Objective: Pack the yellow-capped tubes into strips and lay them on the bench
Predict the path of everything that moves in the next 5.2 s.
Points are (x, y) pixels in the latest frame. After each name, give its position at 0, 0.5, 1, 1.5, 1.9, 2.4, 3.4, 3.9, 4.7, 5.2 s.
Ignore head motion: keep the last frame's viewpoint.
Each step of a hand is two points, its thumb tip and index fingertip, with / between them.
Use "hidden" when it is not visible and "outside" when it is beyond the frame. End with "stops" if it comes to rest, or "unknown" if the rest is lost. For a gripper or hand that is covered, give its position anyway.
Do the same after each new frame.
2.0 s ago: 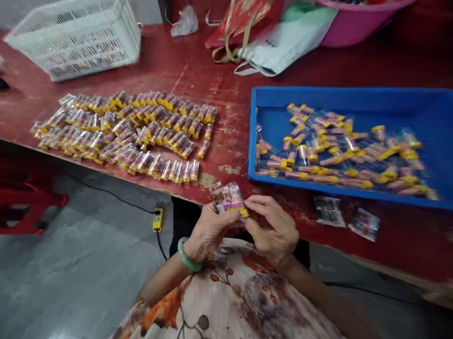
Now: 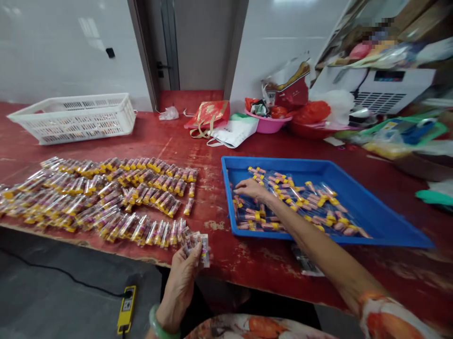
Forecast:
bunch of printed plastic sleeves: (195, 247) (216, 240) (227, 253) (213, 249) (224, 248) (219, 250) (225, 255) (227, 257) (225, 260) (219, 258)
yellow-capped clear tube: (239, 200) (274, 216) (260, 260) (261, 281) (258, 269) (252, 268) (238, 256) (239, 257) (237, 259) (232, 257)
left hand: (204, 243)/(204, 245) (230, 244)/(223, 237) (242, 257)/(237, 249) (229, 245)/(223, 246) (235, 244)/(232, 246) (230, 245)/(227, 248) (241, 261)/(235, 255) (245, 267)/(240, 260) (244, 270)/(240, 264) (241, 270)/(237, 265)
right hand: (239, 174)/(239, 172) (266, 202)/(257, 200) (245, 255)/(243, 239) (252, 283)/(251, 277) (252, 271)/(252, 261) (247, 271)/(249, 265) (248, 266)/(250, 254) (250, 268)/(248, 261) (251, 277)/(243, 267) (238, 257)/(237, 246)

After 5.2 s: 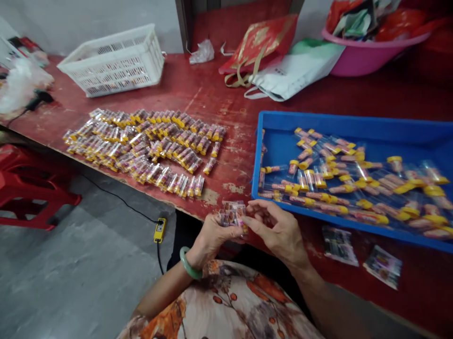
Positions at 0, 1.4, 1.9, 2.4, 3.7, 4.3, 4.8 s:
bunch of printed plastic sleeves: (228, 215) (207, 200) (218, 200) (222, 198) (219, 211) (220, 214) (220, 210)
yellow-capped clear tube: (263, 148) hidden (266, 147) (275, 210) (256, 234) (250, 233) (251, 234)
left hand: (248, 230)/(246, 225) (216, 200)/(214, 196) (228, 202)/(225, 200) (236, 205)/(231, 201) (232, 211)/(230, 212) (234, 215)/(231, 214) (231, 211)/(228, 210)
right hand: (248, 219)/(250, 209) (269, 144)/(266, 137) (267, 151)/(265, 145) (278, 204)/(264, 188) (258, 243)/(272, 236) (248, 241)/(261, 239) (252, 245)/(265, 244)

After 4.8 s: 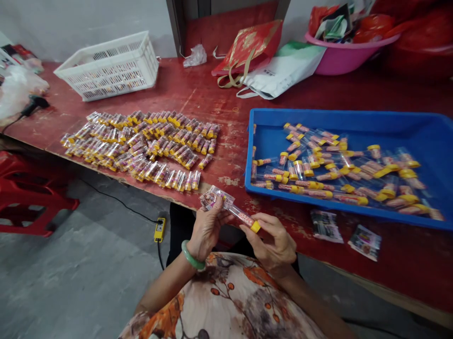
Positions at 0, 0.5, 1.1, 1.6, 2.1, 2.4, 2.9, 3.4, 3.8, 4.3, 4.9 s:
bunch of printed plastic sleeves: (215, 199) (216, 201) (216, 200) (242, 209) (247, 210) (234, 206) (230, 204) (231, 205) (240, 208) (243, 213) (244, 214)
yellow-capped clear tube: (243, 217) (249, 215) (253, 220) (247, 236) (273, 234) (275, 226) (262, 225) (253, 219) (251, 214) (252, 217) (255, 220)
left hand: (225, 198)/(222, 198) (227, 200)/(226, 199) (227, 200)/(225, 197) (261, 218)/(255, 212) (262, 213)/(252, 204) (243, 202)/(237, 201) (239, 202)/(237, 202) (245, 206)/(243, 206) (260, 221)/(256, 213) (263, 229)/(258, 221) (266, 232)/(260, 223)
right hand: (245, 228)/(256, 224) (249, 226)/(262, 224) (253, 230)/(266, 223) (259, 226)/(253, 221) (286, 226)/(281, 229) (291, 229)/(290, 224) (267, 234)/(270, 230) (265, 238)/(266, 228) (263, 228)/(269, 216) (266, 229)/(269, 220) (271, 237)/(268, 229)

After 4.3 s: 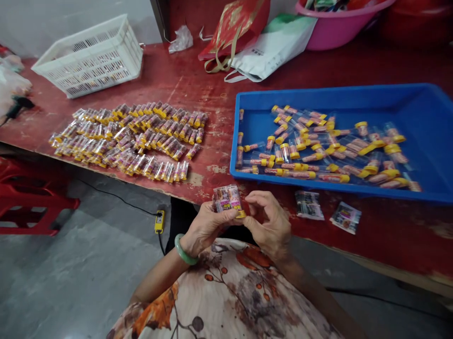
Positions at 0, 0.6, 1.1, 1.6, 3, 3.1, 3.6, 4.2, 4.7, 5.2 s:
bunch of printed plastic sleeves: (222, 198) (222, 199) (225, 202) (216, 199) (168, 176) (170, 176) (200, 178) (206, 182) stops
yellow-capped clear tube: (235, 202) (238, 204) (240, 204) (231, 198) (199, 135) stops
yellow-capped clear tube: (252, 147) (252, 147) (252, 147) (252, 147) (252, 147) (253, 145) (262, 135) (239, 196) (234, 199) (224, 197)
left hand: (239, 211)/(237, 205) (241, 214)/(238, 206) (243, 218)/(241, 208) (231, 212)/(230, 205) (173, 176)/(179, 173) (178, 176)/(183, 175) (206, 175)/(209, 174) (214, 178)/(213, 179) (213, 181)/(214, 187) (215, 187)/(219, 189)
right hand: (246, 212)/(246, 203) (249, 219)/(244, 211) (250, 220)/(243, 215) (240, 216)/(232, 210) (195, 117)/(198, 119) (219, 122)/(218, 123) (254, 141)/(252, 140) (246, 191)/(243, 184) (237, 209)/(244, 199) (232, 218)/(234, 207)

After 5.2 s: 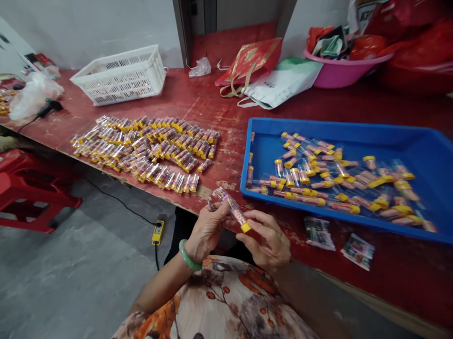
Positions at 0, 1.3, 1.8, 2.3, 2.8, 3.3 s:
bunch of printed plastic sleeves: (218, 199) (225, 217) (224, 219) (221, 219) (196, 207) (168, 199)
yellow-capped clear tube: (237, 213) (241, 216) (240, 217) (235, 214) (213, 201) (200, 157)
left hand: (230, 203)/(231, 205) (245, 227)/(246, 222) (246, 231)/(246, 227) (242, 226)/(243, 226) (215, 215)/(218, 214) (175, 194)/(181, 199)
right hand: (243, 235)/(248, 225) (253, 233)/(245, 220) (249, 235)/(243, 226) (245, 233)/(239, 223) (209, 197)/(210, 188) (196, 149)/(201, 149)

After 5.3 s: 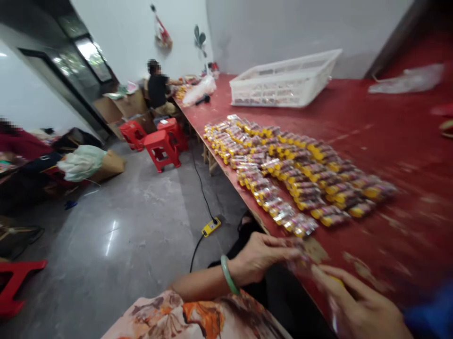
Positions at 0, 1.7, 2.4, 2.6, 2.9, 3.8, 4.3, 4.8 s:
yellow-capped clear tube: (335, 299) (340, 297) (277, 243) (263, 241) (242, 237) (289, 258) (294, 263) (294, 263)
left hand: (301, 252)/(301, 250) (300, 240)/(302, 247) (277, 251)/(277, 252) unknown
right hand: (317, 272)/(315, 270) (337, 303)/(364, 312) unknown

